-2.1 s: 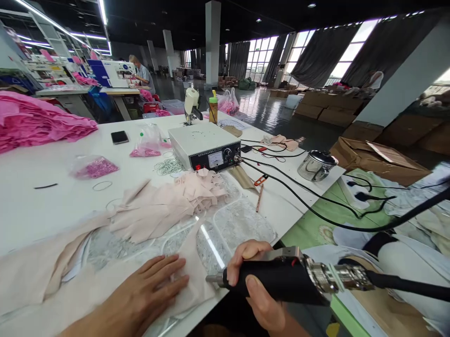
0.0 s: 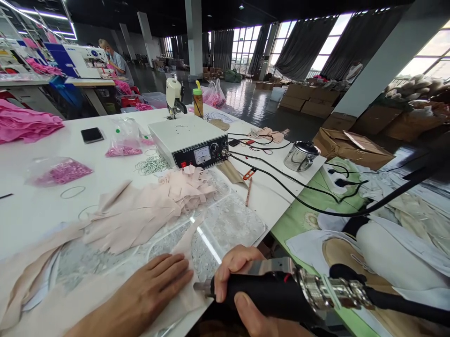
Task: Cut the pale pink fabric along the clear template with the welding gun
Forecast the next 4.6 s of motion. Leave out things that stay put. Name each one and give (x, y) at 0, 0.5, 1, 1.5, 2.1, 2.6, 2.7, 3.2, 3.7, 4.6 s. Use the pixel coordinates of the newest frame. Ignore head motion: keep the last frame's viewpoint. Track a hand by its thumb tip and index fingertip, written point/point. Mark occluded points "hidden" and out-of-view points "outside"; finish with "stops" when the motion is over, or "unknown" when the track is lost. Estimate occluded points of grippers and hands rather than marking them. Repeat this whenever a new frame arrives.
black handheld welding gun: (270, 295) (264, 280) (254, 269) (253, 266) (268, 259) (260, 237) (258, 236) (255, 234) (253, 228) (254, 228)
pale pink fabric piece: (109, 292) (109, 292) (109, 292) (109, 292) (104, 305) (103, 304) (103, 302) (111, 297) (117, 291) (116, 295)
left hand: (166, 284)/(194, 275) (174, 288)/(193, 279) (174, 287)/(192, 279) (173, 288)/(193, 279) (161, 310)/(188, 295) (162, 303)/(183, 293) (167, 293)/(183, 280) (179, 277)/(189, 251) (185, 284)/(198, 246) (188, 283)/(197, 249)
right hand: (236, 294)/(235, 271) (241, 274)/(237, 262) (232, 264)/(229, 251) (225, 261)/(224, 253) (241, 255)/(238, 241) (235, 231)/(235, 223) (234, 230)/(235, 221) (230, 228)/(232, 219) (230, 224)/(231, 216) (230, 223)/(231, 215)

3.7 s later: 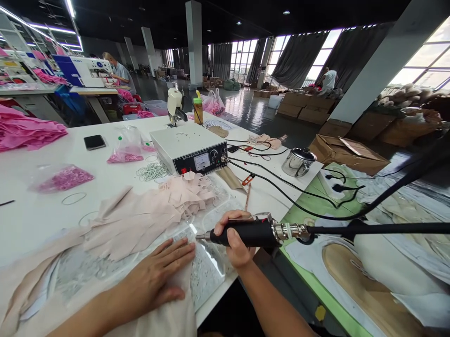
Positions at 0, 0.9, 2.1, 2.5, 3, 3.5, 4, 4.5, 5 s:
black handheld welding gun: (252, 233) (253, 233) (255, 233) (252, 234) (261, 248) (255, 247) (251, 247) (251, 248) (245, 247)
pale pink fabric piece: (116, 300) (115, 304) (116, 330) outside outside stops
left hand: (185, 292)/(198, 252) (187, 291)/(197, 256) (188, 300)/(198, 251) (190, 303)/(198, 251) stops
right hand: (230, 230)/(231, 222) (230, 229)/(231, 221) (231, 228)/(232, 220) (230, 230)/(231, 221) (240, 245)/(237, 234) (233, 246)/(231, 236) (227, 244)/(227, 238) (230, 249)/(227, 240) (223, 248)/(222, 243)

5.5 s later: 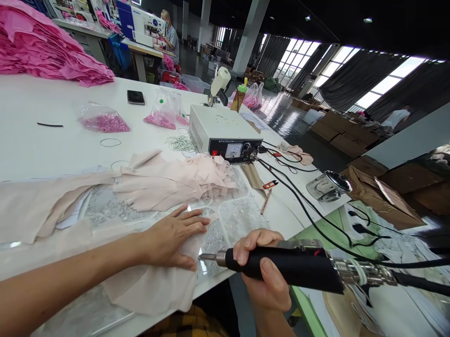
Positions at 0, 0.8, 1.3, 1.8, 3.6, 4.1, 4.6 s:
black handheld welding gun: (292, 267) (285, 263) (285, 263) (291, 278) hidden hidden (300, 273)
right hand: (267, 259)/(263, 247) (261, 257)/(257, 244) (261, 256)/(256, 243) (269, 271)/(262, 256) unknown

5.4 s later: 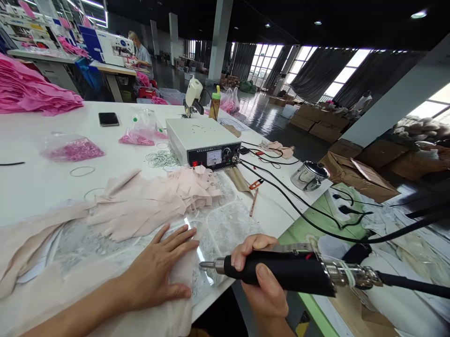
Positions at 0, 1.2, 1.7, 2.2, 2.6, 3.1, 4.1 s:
pale pink fabric piece: (116, 304) (58, 328) (86, 310) (78, 330) outside outside outside
left hand: (191, 293)/(199, 243) (146, 278)/(156, 276) (167, 266)/(165, 252) (168, 282)/(169, 264) (127, 303)/(130, 306) (106, 285)/(118, 290) outside

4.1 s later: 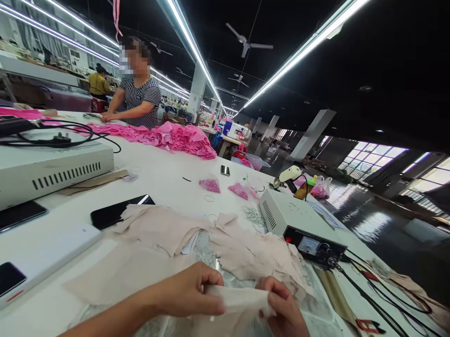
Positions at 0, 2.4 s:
pale pink fabric piece: (211, 307) (152, 251)
left hand: (226, 312)/(211, 306) (130, 225)/(135, 237)
right hand: (271, 293)/(265, 305) (195, 245)/(195, 254)

